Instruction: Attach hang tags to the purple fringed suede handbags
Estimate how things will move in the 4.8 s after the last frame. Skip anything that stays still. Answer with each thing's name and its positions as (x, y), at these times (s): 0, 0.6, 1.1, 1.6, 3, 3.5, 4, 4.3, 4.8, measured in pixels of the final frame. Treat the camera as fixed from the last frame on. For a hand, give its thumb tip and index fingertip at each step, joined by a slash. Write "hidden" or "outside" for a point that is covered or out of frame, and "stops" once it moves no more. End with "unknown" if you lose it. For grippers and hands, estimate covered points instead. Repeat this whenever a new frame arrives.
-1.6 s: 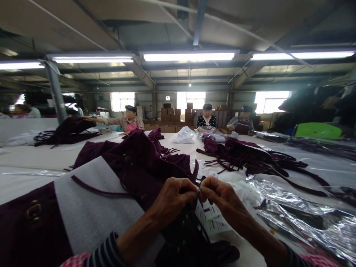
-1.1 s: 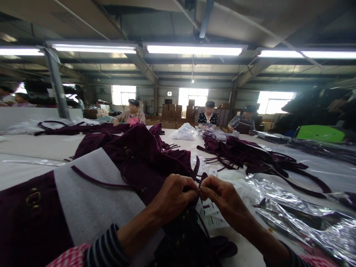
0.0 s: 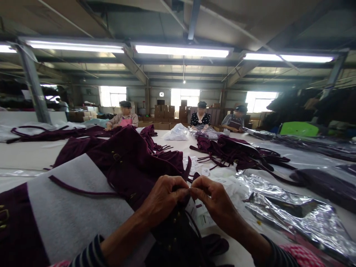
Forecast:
small clear-wrapped tag with cross emblem: hidden hidden hidden hidden hidden (190, 165) (194, 151) (191, 151) (201, 177)
white paper hang tag: (200, 214) (184, 208) (185, 211) (185, 206) (198, 210) stops
left hand: (190, 191)/(191, 197) (190, 186)/(183, 192) (188, 185)/(180, 194) (193, 186)/(185, 194) unknown
right hand: (192, 188)/(194, 195) (188, 186)/(188, 186) (185, 184)/(187, 187) (187, 212)/(188, 189) (191, 160)/(193, 158) (189, 161)/(191, 160) (194, 145)/(196, 147) (191, 142)/(197, 143) (205, 169)/(203, 155)

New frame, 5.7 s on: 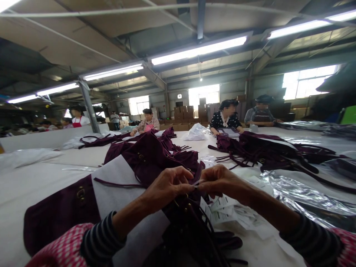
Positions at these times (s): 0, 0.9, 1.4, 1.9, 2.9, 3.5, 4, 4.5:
small clear-wrapped tag with cross emblem: (201, 185) hidden hidden hidden (185, 184) stops
left hand: (194, 189)/(194, 183) (179, 191)/(181, 190) (177, 194)/(180, 193) (177, 180)/(176, 184) (186, 178)/(182, 181) (183, 170)/(180, 175) (189, 186)/(182, 176) (179, 192)/(181, 180)
right hand: (198, 187)/(204, 191) (185, 189)/(186, 192) (185, 193)/(186, 196) (185, 185)/(185, 188) (186, 180)/(187, 180) (182, 188)/(186, 187) (185, 186)/(189, 186) (186, 185)/(189, 187)

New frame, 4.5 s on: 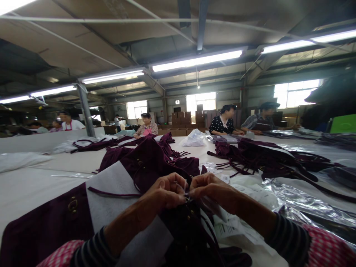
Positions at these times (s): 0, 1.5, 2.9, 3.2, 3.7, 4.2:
small clear-wrapped tag with cross emblem: (188, 194) (200, 216) (185, 188) (189, 193) (190, 197) (189, 197)
left hand: (185, 203)/(186, 190) (184, 178)/(183, 184) (183, 182)/(181, 181) (187, 184)/(185, 183) (181, 188)/(185, 188) (184, 190)/(185, 192)
right hand: (191, 196)/(194, 197) (210, 210)/(191, 198) (190, 196)/(191, 196) (186, 185)/(189, 189) (187, 186)/(189, 188) (190, 183)/(192, 187)

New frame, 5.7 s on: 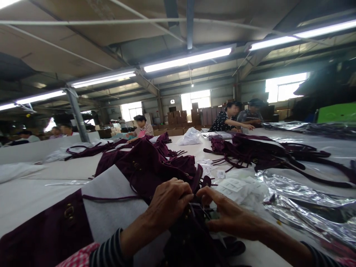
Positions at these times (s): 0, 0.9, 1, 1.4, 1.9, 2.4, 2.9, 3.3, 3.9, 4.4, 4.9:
small clear-wrapped tag with cross emblem: (195, 207) (202, 208) (202, 208) (203, 207) (204, 210) (204, 207) (199, 203) (197, 201) (195, 201) (195, 206) (181, 175)
white paper hang tag: (214, 225) (220, 236) (220, 236) (222, 236) (225, 241) (226, 242) (224, 241) (222, 237) (222, 231) (223, 237) (225, 236)
left hand: (193, 196)/(192, 200) (200, 207)/(198, 208) (200, 207)/(197, 208) (198, 203)/(198, 208) (200, 204)/(201, 208) (202, 201)/(201, 205) (191, 192)/(186, 198) (191, 198)/(184, 196) (187, 199)/(188, 205) (197, 194)/(194, 202) (178, 169)/(172, 172)
right hand: (210, 230)/(199, 203) (212, 216)/(211, 216) (211, 217)/(209, 216) (211, 214)/(211, 215) (210, 215)/(211, 216) (211, 218)/(213, 220) (210, 215)/(212, 219) (208, 211)/(209, 214) (206, 210)/(206, 211) (207, 211)/(208, 211) (209, 215)/(209, 215)

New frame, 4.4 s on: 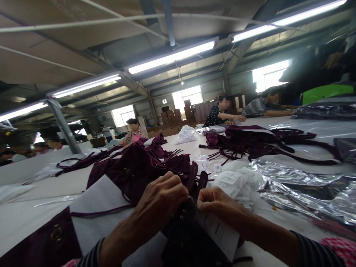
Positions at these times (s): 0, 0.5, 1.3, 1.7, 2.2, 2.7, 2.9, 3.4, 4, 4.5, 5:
small clear-wrapped tag with cross emblem: (189, 206) (173, 176) (171, 162) (160, 171) (168, 169) (163, 170) (165, 165) (173, 158) (180, 158) (171, 159) (163, 162)
white paper hang tag: (219, 234) (220, 232) (210, 201) (219, 211) (219, 214) (206, 205) (203, 209) (193, 220) stops
left hand: (189, 194)/(188, 202) (169, 170)/(163, 174) (170, 170)/(162, 161) (169, 177)/(161, 164) (168, 175)/(168, 160) (163, 179)/(165, 160) (166, 174)/(164, 156) (179, 167)/(175, 155) (189, 167)/(185, 157) (180, 165)/(176, 156) (171, 168)/(168, 159)
right hand: (202, 209)/(203, 209) (205, 213)/(205, 213) (197, 193)/(201, 193) (205, 201)/(210, 201) (213, 209)/(213, 209) (199, 193)/(193, 191) (186, 200)/(179, 197) (188, 197)/(188, 196) (181, 195)/(183, 197) (185, 196)/(184, 192) (194, 212)/(198, 213)

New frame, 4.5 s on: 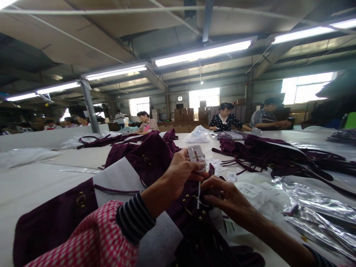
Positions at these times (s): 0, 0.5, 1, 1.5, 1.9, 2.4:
small clear-wrapped tag with cross emblem: (196, 156) (188, 157) (173, 162) (184, 167) (177, 170) (176, 185)
white paper hang tag: (220, 225) (220, 225) (213, 177) (200, 176) (200, 175) (204, 180)
left hand: (206, 164)/(202, 155) (198, 165)/(194, 155) (183, 166)/(178, 159) (195, 175)/(191, 164) (186, 179)/(183, 171) (184, 192)/(181, 186)
right hand: (204, 197)/(203, 193) (213, 217)/(216, 218) (210, 175)/(207, 180) (196, 178)/(197, 182) (200, 174)/(196, 176) (206, 181)/(194, 179)

